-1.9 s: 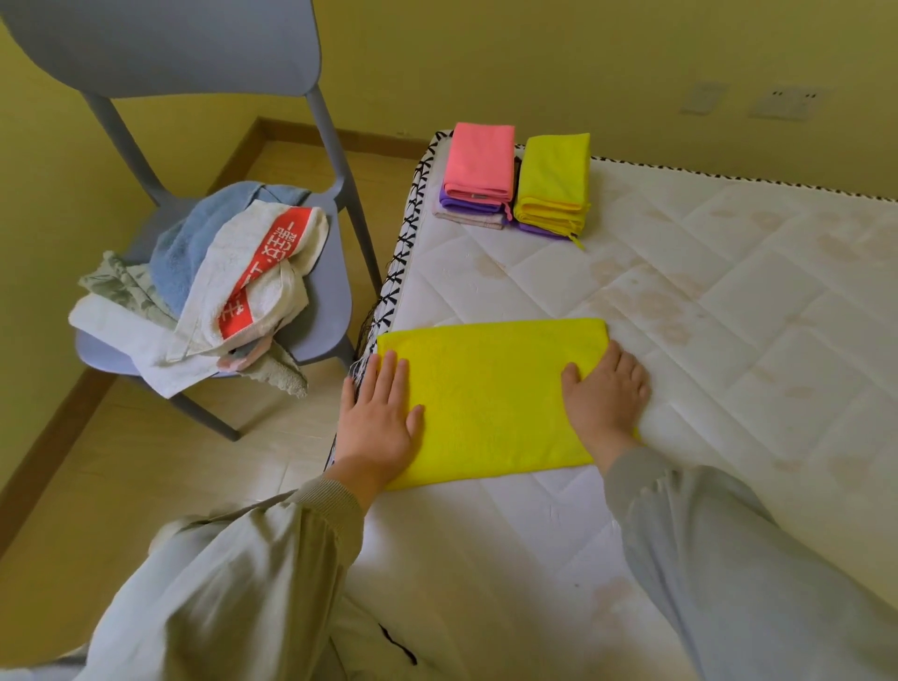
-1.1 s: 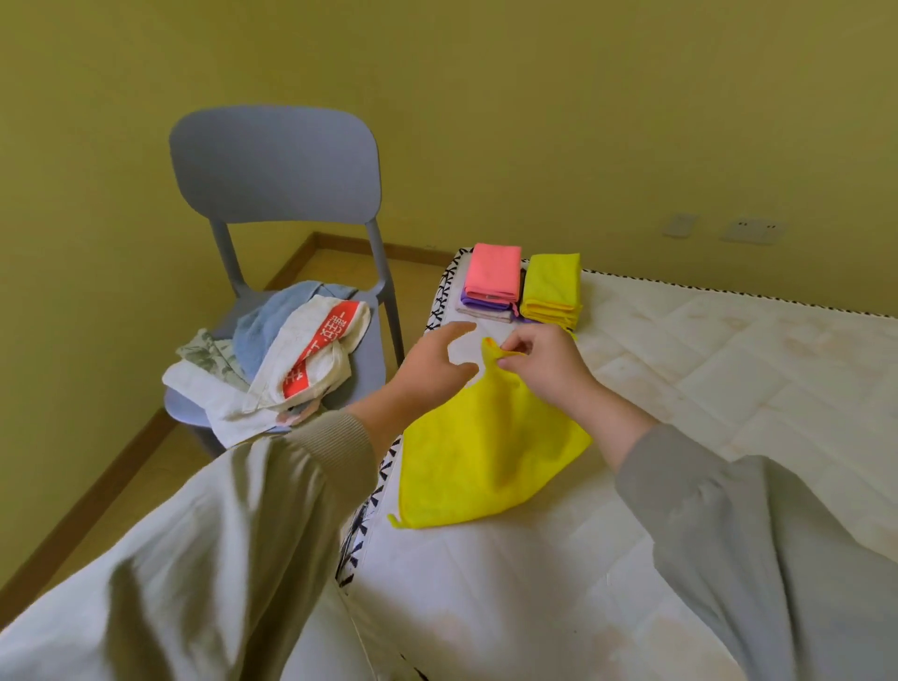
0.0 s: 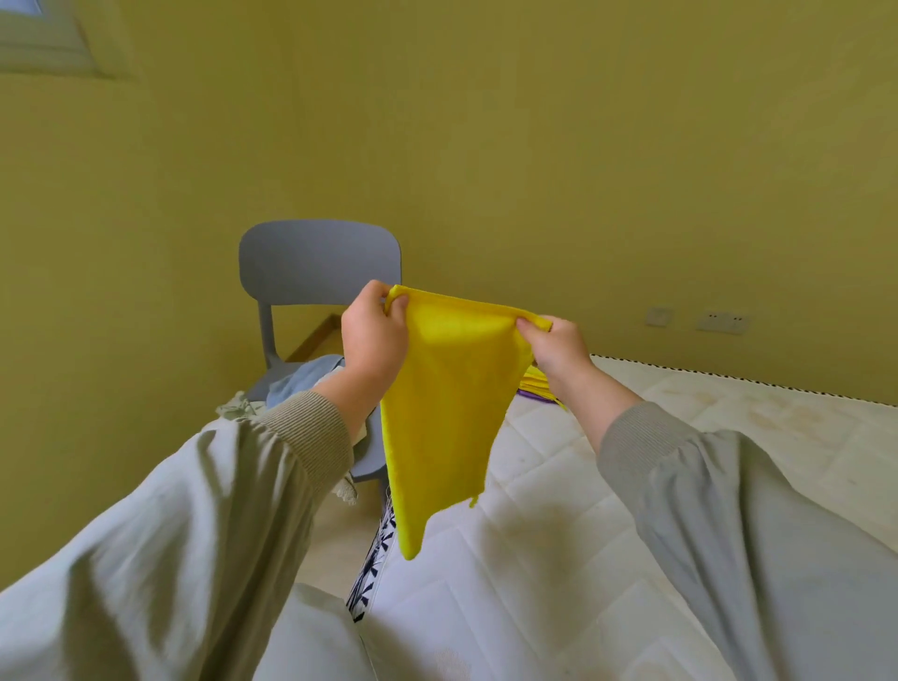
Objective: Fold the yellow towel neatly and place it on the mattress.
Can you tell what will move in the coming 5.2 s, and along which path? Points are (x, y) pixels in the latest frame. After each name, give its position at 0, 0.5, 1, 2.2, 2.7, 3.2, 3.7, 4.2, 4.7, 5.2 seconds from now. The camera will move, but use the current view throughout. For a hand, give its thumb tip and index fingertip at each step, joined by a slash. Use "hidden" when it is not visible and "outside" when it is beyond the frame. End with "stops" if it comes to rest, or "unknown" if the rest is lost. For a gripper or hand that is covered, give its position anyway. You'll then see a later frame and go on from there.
yellow towel: (449, 393) (454, 400) (475, 488) (452, 478) (452, 483) (450, 487) (451, 493) (457, 495) (460, 489) (445, 474)
left hand: (396, 289)/(394, 299) (387, 322)/(392, 340) (390, 381)/(386, 391) (395, 487)/(409, 476) (402, 511)/(417, 511) (404, 500)/(401, 508) (441, 488)/(434, 457) (439, 490)/(432, 458) (444, 481)/(432, 442) (456, 452)/(453, 449)
right hand: (510, 320)/(519, 340) (496, 321)/(495, 327) (498, 382)/(502, 379) (493, 473)/(489, 461) (506, 493)/(498, 485) (501, 502)/(498, 501) (454, 478)/(457, 456) (485, 467)/(503, 447) (481, 450)/(485, 453) (467, 443)/(469, 439)

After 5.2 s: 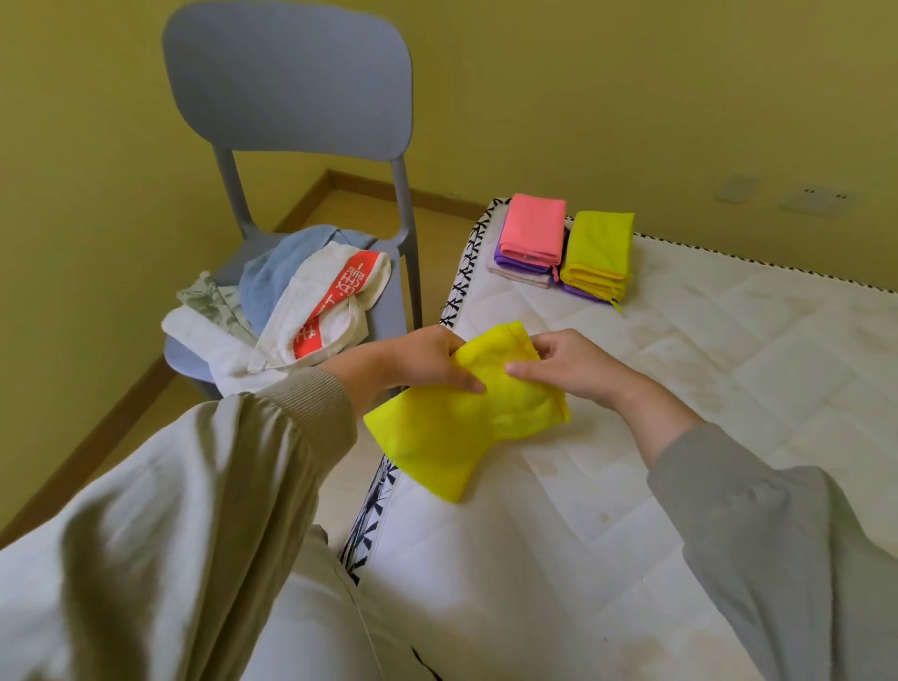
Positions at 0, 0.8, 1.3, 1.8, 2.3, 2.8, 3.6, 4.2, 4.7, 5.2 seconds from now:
yellow towel: (470, 407) (477, 433) (472, 433) (495, 427) (495, 417) (492, 409) (496, 436) stops
left hand: (487, 382)/(483, 376) (439, 421)/(424, 379) (433, 409)/(417, 417) (445, 411)/(443, 409) (449, 405)/(452, 400) (438, 399)/(450, 391) (460, 417)/(432, 406) (464, 423)/(467, 384) (476, 446)/(465, 394) (460, 438)/(436, 403)
right hand: (503, 368)/(505, 362) (547, 390)/(562, 387) (524, 389)/(526, 422) (527, 406)/(544, 408) (537, 409)/(535, 404) (531, 405)/(522, 394) (529, 412)/(540, 418) (521, 406)/(526, 376) (513, 434)/(523, 396) (515, 430)/(531, 429)

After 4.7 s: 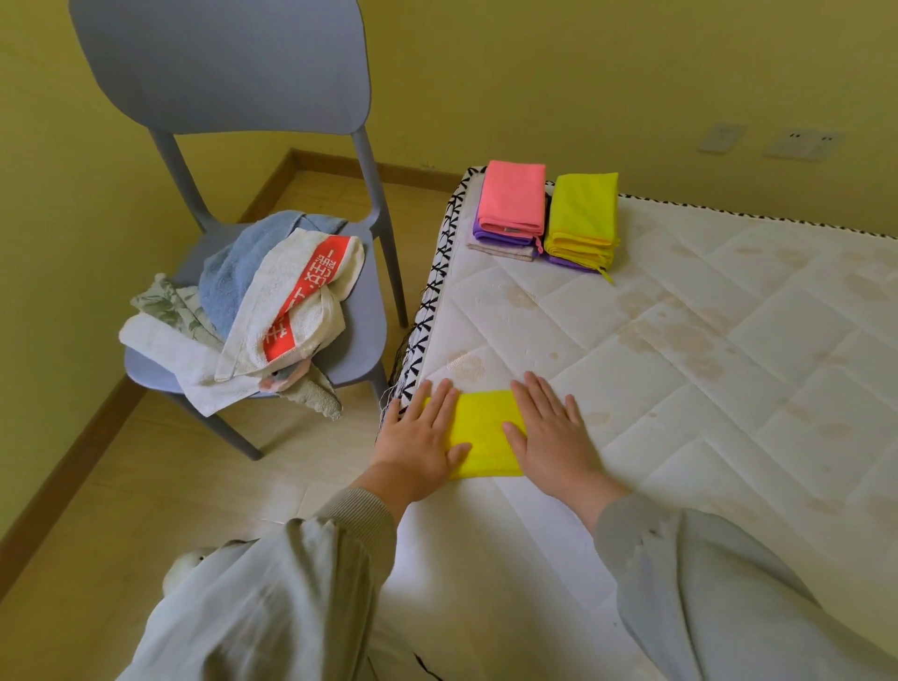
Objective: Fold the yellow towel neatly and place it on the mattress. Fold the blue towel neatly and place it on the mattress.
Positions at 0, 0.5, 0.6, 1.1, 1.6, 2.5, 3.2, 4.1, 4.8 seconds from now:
yellow towel: (483, 433) (486, 431) (487, 431) (493, 364) (586, 183) (584, 190) (574, 217) (588, 200) (588, 200)
white towel with red stripe: (295, 302) (295, 302) (295, 302) (295, 302) (295, 302) (295, 302) (295, 302) (295, 302) (302, 268)
left hand: (469, 436)/(453, 383) (452, 429)/(424, 393) (452, 432)/(425, 409) (453, 358)/(450, 344) (488, 303)/(478, 278) (498, 302)/(490, 268) (498, 301)/(490, 267) (359, 305)/(362, 279) (250, 256)/(255, 263)
right hand: (506, 421)/(515, 379) (509, 415)/(525, 412) (511, 417)/(521, 409) (535, 367)/(504, 357) (591, 205)/(599, 187) (588, 239)/(572, 205) (560, 207)/(578, 190) (414, 273)/(425, 249) (317, 281)/(327, 272)

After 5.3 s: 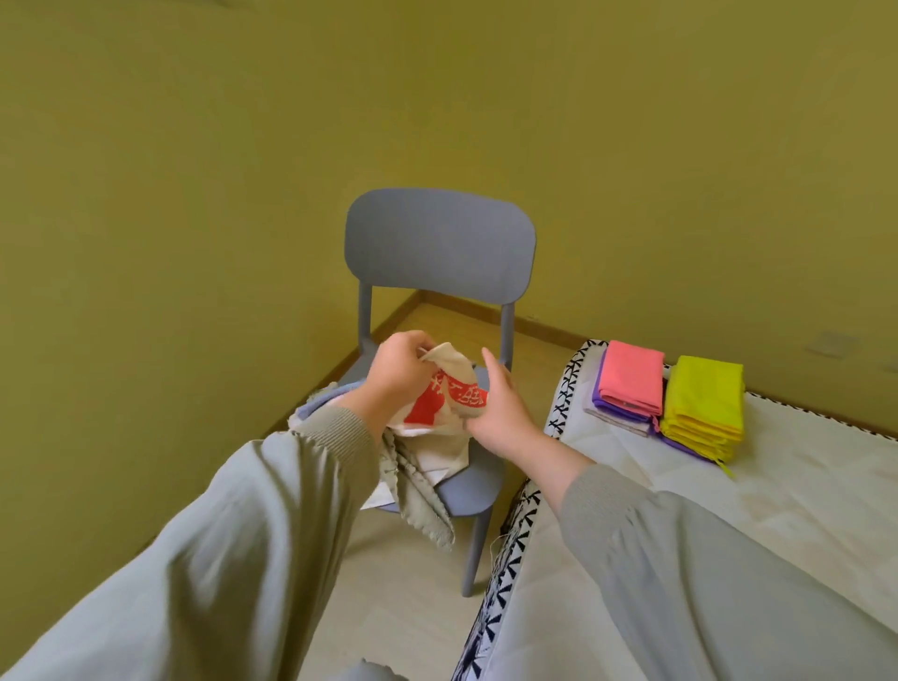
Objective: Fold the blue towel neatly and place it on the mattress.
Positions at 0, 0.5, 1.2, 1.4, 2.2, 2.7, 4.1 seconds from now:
blue towel: (326, 403) (406, 387) (403, 390) (398, 398) (413, 369) (437, 367) (451, 304)
white towel with red stripe: (438, 404) (443, 433) (450, 439) (437, 457) (441, 442) stops
pale pink towel: (380, 504) (380, 504) (380, 504) (380, 504) (395, 385) (394, 393) (415, 418)
left hand: (427, 358)/(436, 357) (392, 441)/(379, 406) (386, 391)/(378, 407) (382, 388)/(380, 404) (388, 374)/(402, 402) (334, 394)/(332, 397) (394, 452)/(410, 420)
right hand: (455, 411)/(485, 344) (441, 420)/(462, 387) (432, 455)/(449, 424) (411, 429)/(428, 390) (431, 381)/(444, 392) (481, 363)/(484, 386) (502, 308)/(498, 285)

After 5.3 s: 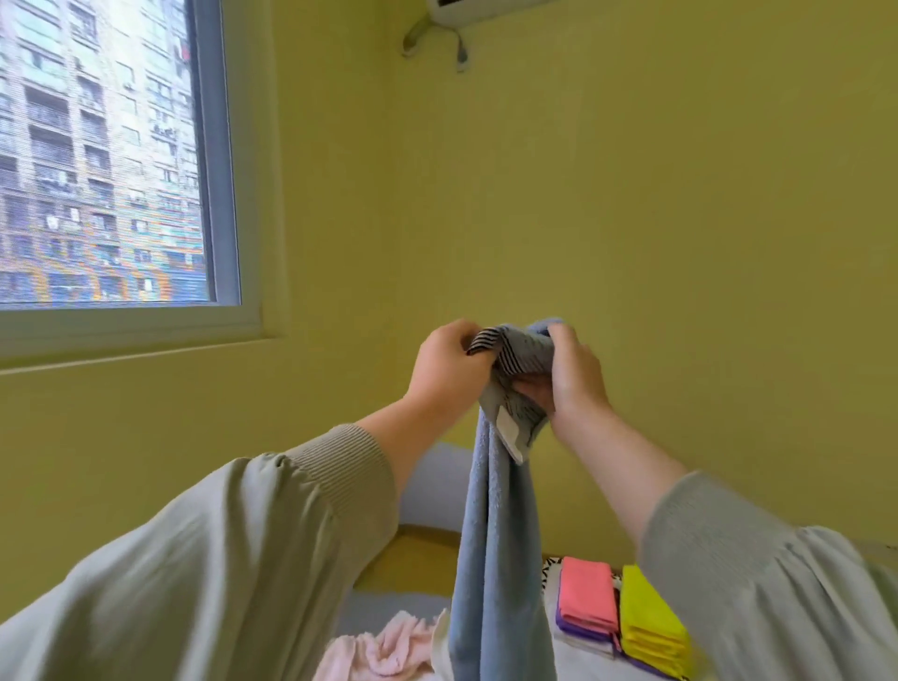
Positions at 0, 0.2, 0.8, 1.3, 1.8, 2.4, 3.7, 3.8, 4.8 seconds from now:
blue towel: (501, 520) (495, 507) (511, 474) (524, 517) (539, 517) (531, 516) (638, 409) (642, 402) (586, 609)
left hand: (490, 342)/(488, 356) (464, 308)/(473, 323) (449, 335)/(420, 355) (465, 367)/(421, 384) (409, 347)/(410, 346) (414, 378)/(411, 331) (385, 59)/(400, 79) (387, 55)/(395, 74) (485, 455)/(490, 468)
right hand: (543, 337)/(524, 335) (552, 360)/(530, 328) (572, 298)/(563, 308) (546, 368)/(543, 374) (603, 383)/(596, 377) (571, 356)/(567, 354) outside outside (665, 447)/(662, 450)

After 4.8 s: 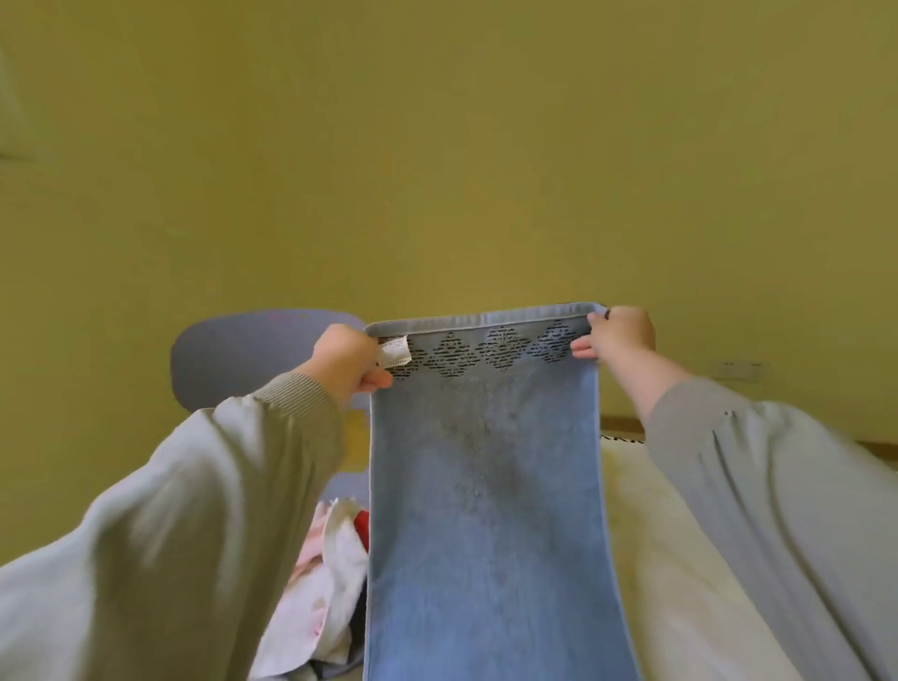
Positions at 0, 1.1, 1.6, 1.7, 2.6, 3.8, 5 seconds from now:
blue towel: (491, 513) (502, 575) (517, 628) (518, 635) (520, 668) (518, 674) outside
left hand: (363, 342)/(372, 359) (404, 399)/(410, 407) (409, 487)/(413, 503) (422, 521)/(415, 529) outside outside outside
right hand: (596, 312)/(592, 317) (574, 361)/(569, 367) (607, 444)/(597, 466) (604, 477)/(605, 492) (657, 670)/(653, 669) outside outside

